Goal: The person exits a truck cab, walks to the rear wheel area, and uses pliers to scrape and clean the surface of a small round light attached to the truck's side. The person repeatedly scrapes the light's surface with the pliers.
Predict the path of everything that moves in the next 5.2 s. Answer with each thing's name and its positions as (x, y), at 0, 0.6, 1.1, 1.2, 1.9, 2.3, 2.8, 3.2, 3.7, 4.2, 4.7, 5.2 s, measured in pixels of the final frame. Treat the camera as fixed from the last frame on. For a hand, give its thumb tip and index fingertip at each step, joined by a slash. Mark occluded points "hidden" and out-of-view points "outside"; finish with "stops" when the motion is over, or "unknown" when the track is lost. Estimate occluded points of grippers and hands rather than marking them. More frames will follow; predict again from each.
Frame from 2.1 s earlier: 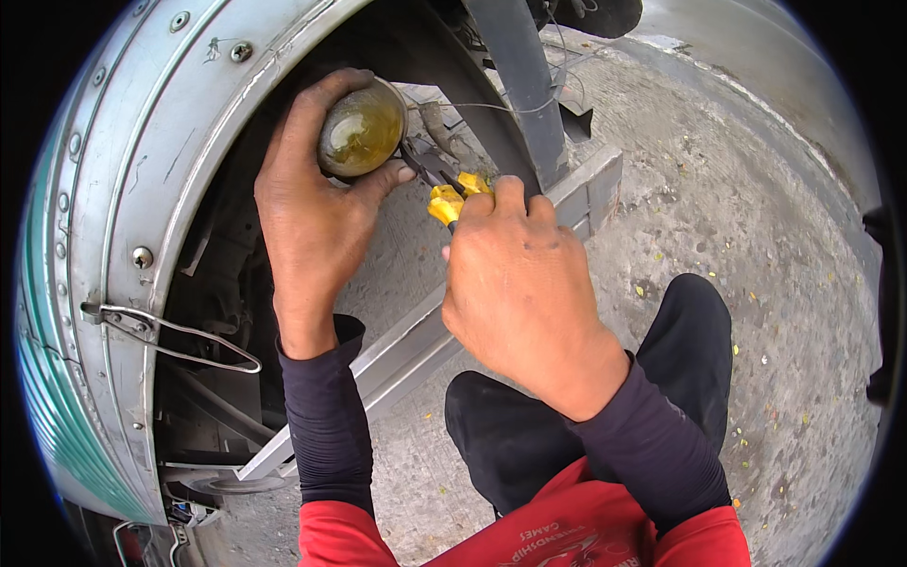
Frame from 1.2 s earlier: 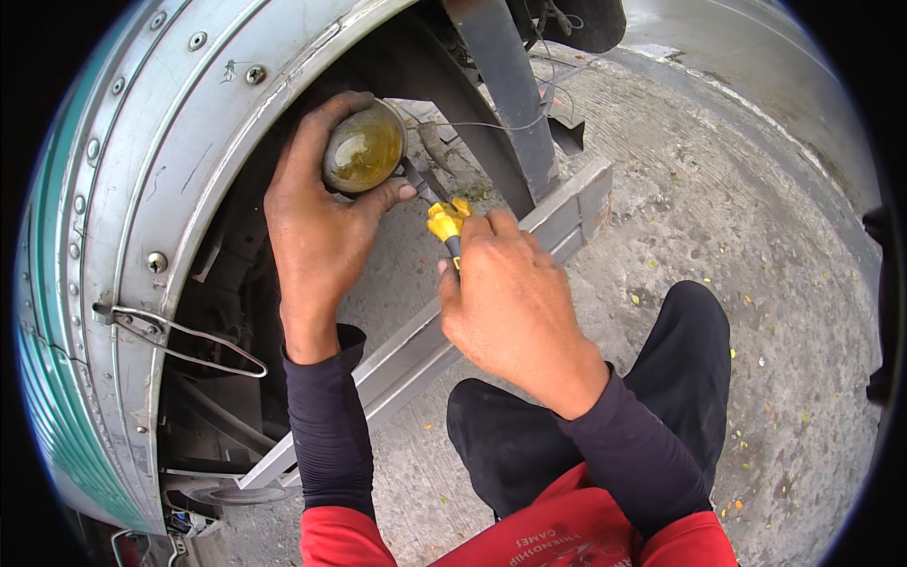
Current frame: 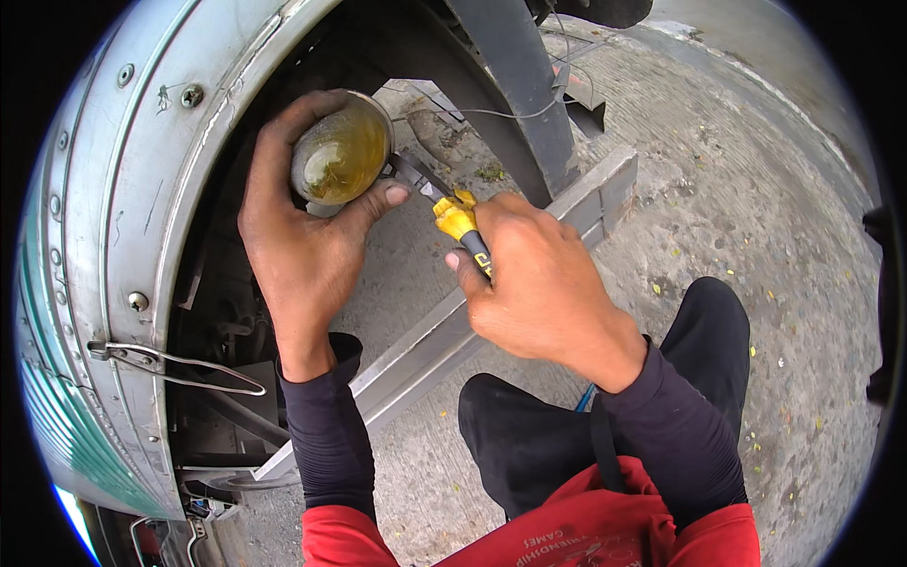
yellow-handled pliers: (456, 214) (453, 238) (494, 195) (485, 187) (463, 205) (465, 209) (462, 208) (479, 184) (485, 199) (472, 201) (449, 222) (442, 228)
left hand: (401, 187)/(336, 102) (406, 192)/(339, 107) (382, 211)/(327, 109) (379, 214)/(322, 114) (326, 95)/(350, 95) (322, 100)/(358, 119) (320, 112)/(354, 134) (326, 122)/(354, 151) (371, 122)/(367, 111) (348, 111)/(362, 110) (333, 110)/(356, 113) (323, 110)/(352, 118)
right hand: (465, 258)/(481, 236) (465, 274)/(477, 253) (522, 255)/(524, 214) (521, 238)/(525, 204) (510, 259)/(499, 220) (501, 253)/(486, 216) (493, 243)/(473, 214) (489, 239)/(467, 220) (513, 254)/(509, 210) (508, 251)/(502, 209) (455, 265)/(475, 224) (450, 268)/(455, 232)

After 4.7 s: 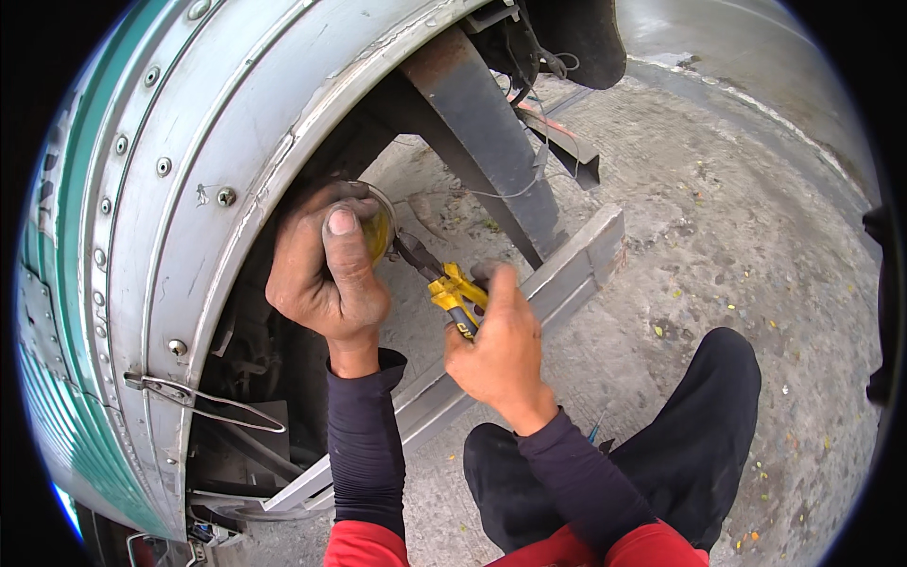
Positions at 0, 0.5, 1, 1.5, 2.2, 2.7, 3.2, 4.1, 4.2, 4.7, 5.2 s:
right hand: (455, 325)/(473, 288) (451, 326)/(455, 294) (456, 313)/(458, 281) (449, 315)/(469, 289) (438, 331)/(466, 286) (446, 332)/(445, 291) (447, 319)/(438, 290) (435, 319)/(453, 288) (434, 322)/(452, 285) (449, 323)/(440, 293) (443, 312)/(459, 295)

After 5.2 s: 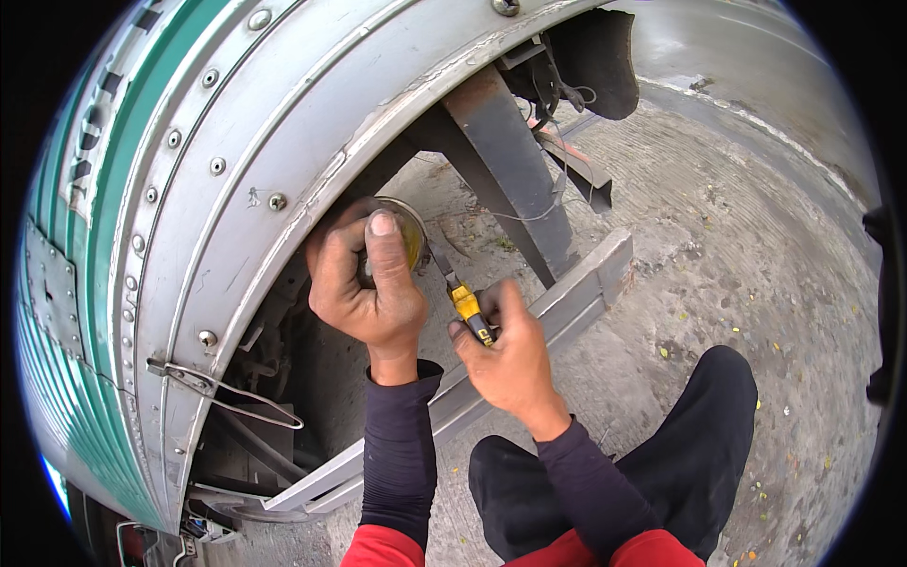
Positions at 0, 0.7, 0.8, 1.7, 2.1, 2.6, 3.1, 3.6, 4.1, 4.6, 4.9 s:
yellow-handled pliers: (465, 302) (464, 297) (463, 298) (467, 288) (472, 294) (470, 278) (469, 285) (473, 282) (476, 280) stops
right hand: (459, 325)/(474, 310) (459, 334)/(480, 304) (459, 335)/(482, 302) (477, 330)/(466, 300) (465, 322)/(482, 302) (473, 322)/(486, 283) (479, 329)/(480, 292) (484, 327)/(470, 313) (486, 335)/(492, 284) (483, 330)/(493, 282) (492, 326)/(499, 272)

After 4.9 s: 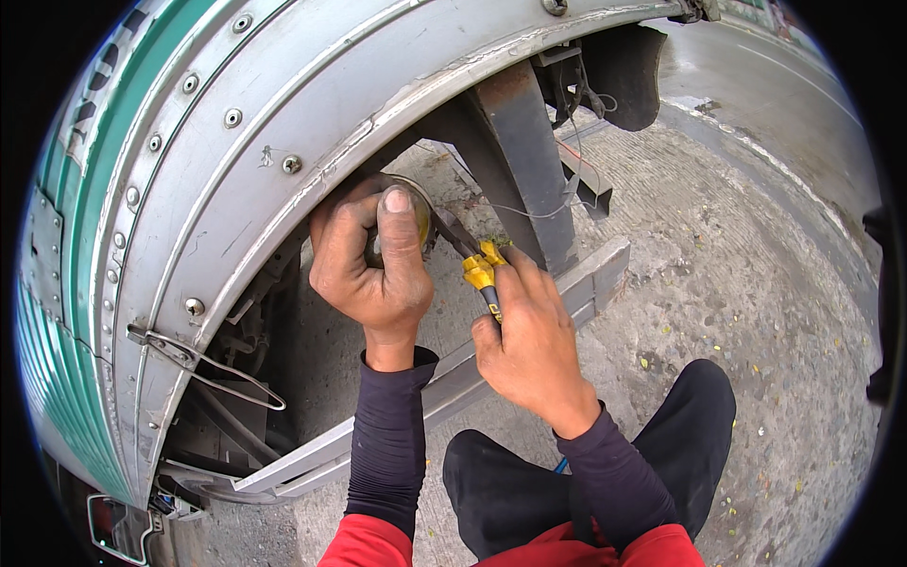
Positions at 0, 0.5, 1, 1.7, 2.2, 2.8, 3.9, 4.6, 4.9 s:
yellow-handled pliers: (482, 265) (483, 262) (478, 259) (478, 261) (482, 265) (481, 261) (478, 256) (486, 251) (483, 246)
left hand: (399, 192)/(398, 207) (399, 192)/(397, 207) (393, 193)/(396, 204) (386, 193)/(393, 197) (386, 197)/(394, 203) (389, 199)/(394, 210) (389, 197)/(394, 209) (420, 204)/(363, 192) (433, 206)/(370, 197)
right hand: (489, 319)/(502, 266) (485, 314)/(499, 266) (495, 313)/(504, 277) (498, 310)/(502, 272) (508, 308)/(498, 282) (507, 306)/(494, 293) (499, 308)/(496, 268) (498, 296)/(500, 269) (502, 291)/(508, 254)

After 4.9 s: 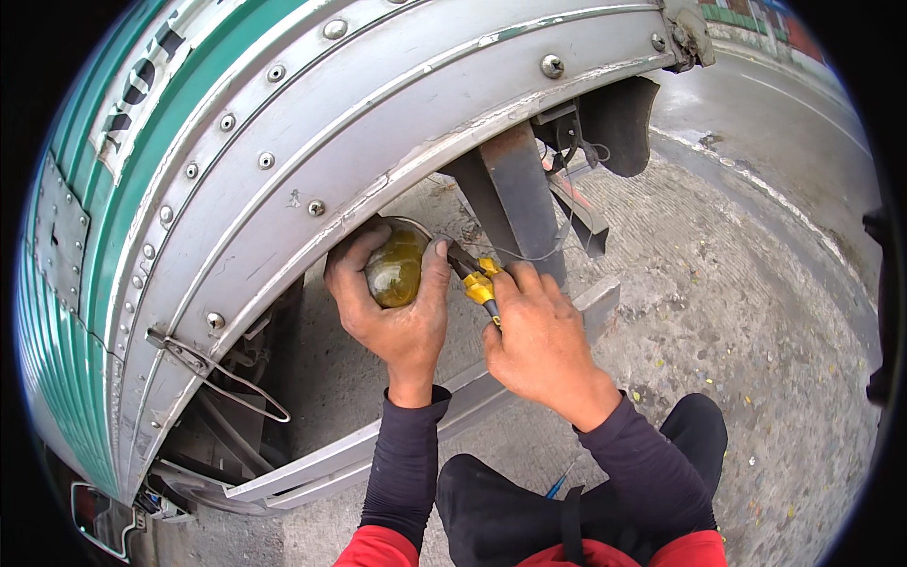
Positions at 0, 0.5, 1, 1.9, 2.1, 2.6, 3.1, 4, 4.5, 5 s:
yellow-handled pliers: (480, 282) (479, 285) (479, 283) (572, 405) (569, 425) (591, 442) (542, 400) (455, 336) (452, 335) (495, 368)
left hand: (436, 245)/(380, 233) (421, 244)/(383, 239) (418, 250)/(381, 244) (432, 246)/(406, 226) (426, 238)/(405, 224) (416, 235)/(394, 226) (451, 259)/(426, 224) (428, 251)/(421, 235) (422, 240)/(417, 227) (438, 250)/(437, 239)
right hand: (495, 324)/(502, 290) (501, 333)/(497, 295) (509, 325)/(492, 303) (544, 441)/(557, 421) (541, 452)/(557, 442) (564, 469)/(581, 454) (546, 433)/(538, 413) (470, 345)/(453, 360) (466, 350)/(445, 361) (508, 421)/(483, 389)

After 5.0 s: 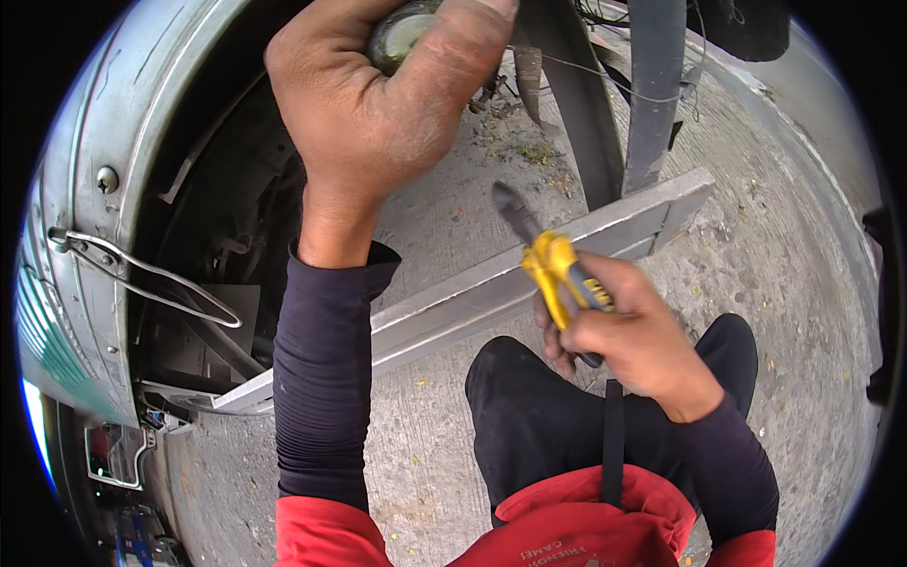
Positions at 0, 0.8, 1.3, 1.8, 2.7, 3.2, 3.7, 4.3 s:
yellow-handled pliers: (550, 257) (494, 190) (508, 203) (519, 205) (531, 187) (517, 179) (529, 183) (548, 157)
left hand: outside/(504, 9) (443, 23)/(448, 1) (459, 18)/outside (475, 17)/(471, 11) (446, 22)/outside (463, 24)/(462, 12) (472, 21)/(478, 18) (469, 0)/(482, 13)
right hand: (563, 339)/(527, 285) (547, 277)/(484, 259) (511, 283)/(490, 252) (544, 272)/(533, 248) (555, 243)/(561, 220) (542, 212)/(535, 173) (545, 229)/(555, 232) (561, 200)/(590, 203)

